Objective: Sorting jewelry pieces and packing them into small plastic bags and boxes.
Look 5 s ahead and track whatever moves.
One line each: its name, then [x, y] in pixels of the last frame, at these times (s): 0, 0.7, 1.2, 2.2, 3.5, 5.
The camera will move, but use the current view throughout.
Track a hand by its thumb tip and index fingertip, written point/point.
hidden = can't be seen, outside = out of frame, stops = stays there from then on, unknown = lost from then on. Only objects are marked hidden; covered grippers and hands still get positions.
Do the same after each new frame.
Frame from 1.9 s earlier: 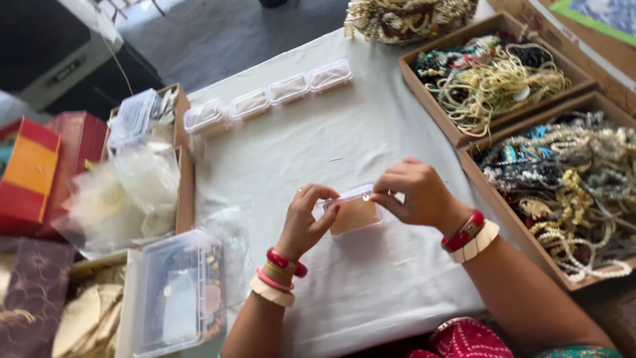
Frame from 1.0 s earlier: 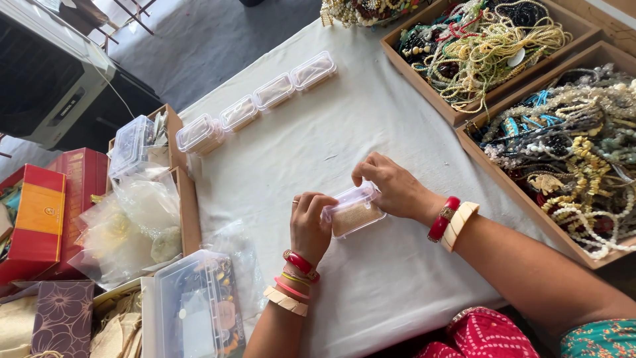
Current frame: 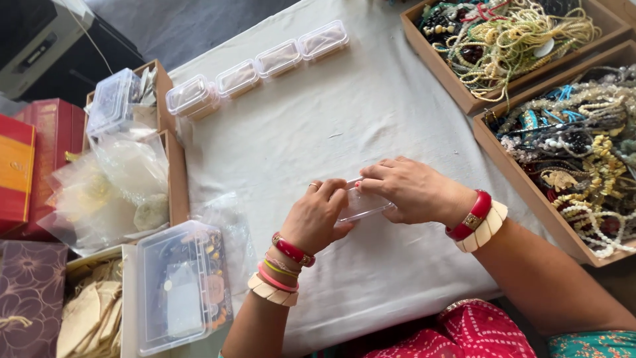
small clear plastic box with beige pouch: [364, 201] [356, 200] [351, 201] [328, 54] [320, 30] [320, 30]
left hand: [349, 224]/[345, 197] [351, 231]/[338, 184] [354, 223]/[345, 186] [346, 187]/[321, 158] [311, 162]/[296, 149] [305, 160]/[309, 153]
right hand: [388, 210]/[361, 187] [384, 228]/[350, 184] [377, 217]/[340, 190] [350, 69]/[330, 27] [334, 121]/[325, 107] [163, 211]/[152, 209]

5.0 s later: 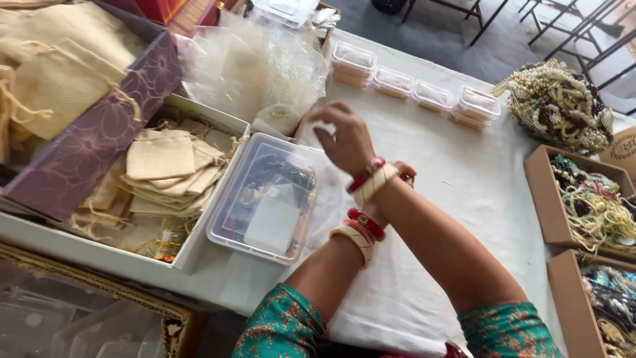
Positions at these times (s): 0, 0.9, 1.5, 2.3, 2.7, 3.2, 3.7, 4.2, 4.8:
small clear plastic bag: hidden [448, 99] [426, 196] [406, 234] [376, 228] [385, 217] stops
light green bead necklace: hidden hidden hidden hidden hidden hidden outside [618, 206] [447, 222]
left hand: [408, 183]/[409, 180] [402, 173]/[400, 162] [393, 174]/[388, 159] [475, 226]/[495, 208] [471, 187]/[473, 169] [428, 172]/[427, 167] [431, 172]/[431, 169] [441, 171]/[441, 178] [442, 200]/[445, 188]
right hand: [316, 130]/[311, 120] [434, 98]/[439, 95] [449, 185]/[453, 177] [411, 204]/[405, 209] [407, 228]/[404, 214] outside/[628, 215] outside outside [477, 261]/[491, 263]

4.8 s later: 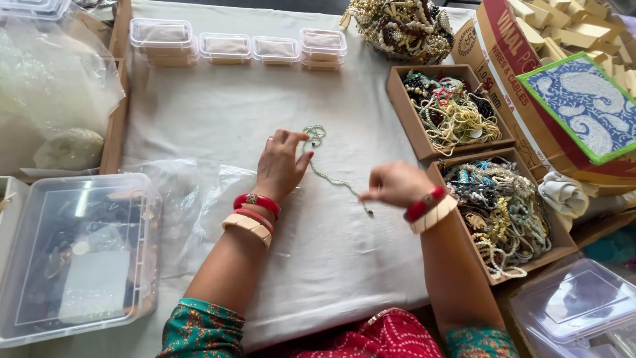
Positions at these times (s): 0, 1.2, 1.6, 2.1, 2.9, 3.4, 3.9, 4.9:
light green bead necklace: [323, 171] [309, 116] [314, 118] [323, 130] stops
left hand: [310, 152]/[307, 140] [201, 105]/[210, 104] [234, 118]/[220, 79] [317, 146]/[313, 136] [313, 160]/[314, 159] [318, 156]/[315, 154] [317, 158]/[314, 156] [322, 156]/[319, 154]
right hand: [360, 194]/[373, 190] [392, 115]/[395, 113] [400, 109]/[397, 108] [340, 146]/[339, 141] [333, 158]/[334, 154] [326, 159]/[328, 156] [326, 158]/[328, 155] [328, 151]/[330, 150]

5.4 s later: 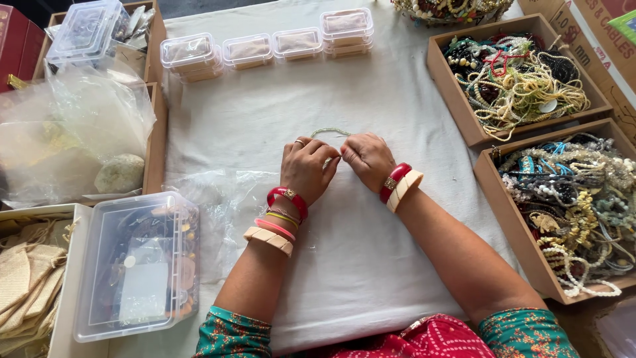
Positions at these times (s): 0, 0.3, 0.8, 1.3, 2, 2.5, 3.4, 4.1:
light green bead necklace: [330, 130] [330, 129] [330, 129] [330, 128] [317, 135] [339, 153] [336, 141] [336, 142]
left hand: [337, 158]/[334, 156] [338, 158]/[334, 156] [339, 157]/[335, 155] [339, 155]/[335, 153] [260, 121]/[271, 126] [334, 151]/[339, 148] [322, 140]/[333, 137] [324, 140]/[334, 140]
right hand: [342, 151]/[347, 155] [345, 153]/[345, 154] [342, 151]/[346, 154] [342, 150]/[345, 153] [359, 127]/[355, 134] [346, 138]/[348, 140] [346, 130]/[347, 133] [345, 135]/[347, 139]

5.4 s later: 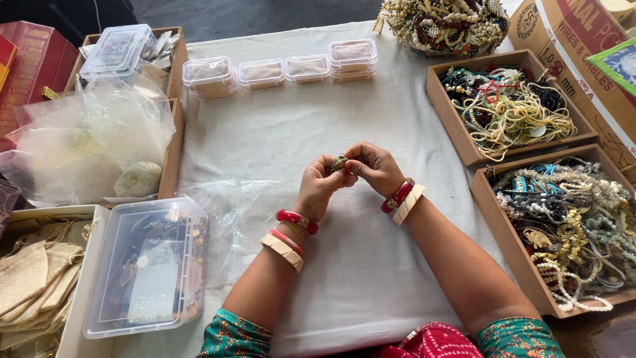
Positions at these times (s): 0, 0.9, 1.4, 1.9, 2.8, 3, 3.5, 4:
small clear plastic bag: [260, 219] [291, 219] [270, 214] [327, 197] [335, 205] [333, 194] [312, 193] [296, 156]
light green bead necklace: [339, 162] [346, 173] [348, 173] [337, 177] [342, 195] [339, 181] [330, 174] [332, 168]
left hand: [344, 167]/[341, 164] [316, 210]/[302, 186] [314, 197]/[312, 197] [338, 172]/[335, 180] [340, 160]/[333, 169] [322, 149]/[320, 156] [318, 144]/[297, 135] [284, 143]/[286, 141]
right hand: [350, 163]/[345, 159] [349, 169]/[349, 171] [352, 168]/[352, 170] [346, 171]/[342, 173] [344, 187]/[346, 184] [342, 167]/[341, 166] [347, 162]/[350, 158] [355, 149]/[351, 131]

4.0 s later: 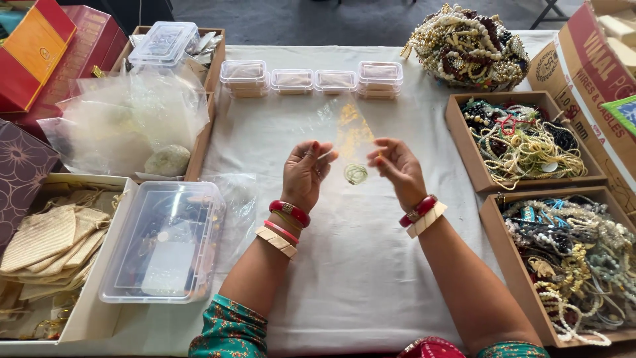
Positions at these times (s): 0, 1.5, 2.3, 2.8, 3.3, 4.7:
small clear plastic bag: [348, 139] [355, 159] [339, 137] [345, 154] [355, 164] [351, 178]
light green bead necklace: [355, 174] [369, 172] [363, 166] [341, 184] [346, 193] [347, 192]
left hand: [313, 145]/[314, 144] [325, 161]/[327, 141] [330, 152]/[324, 141] [341, 158]/[339, 157] [347, 162]/[348, 157] [351, 165]/[341, 169]
right hand: [380, 158]/[377, 141] [375, 166]/[377, 138] [377, 158]/[373, 156] [364, 166]/[372, 147] [367, 163]/[365, 154] [372, 161]/[369, 155]

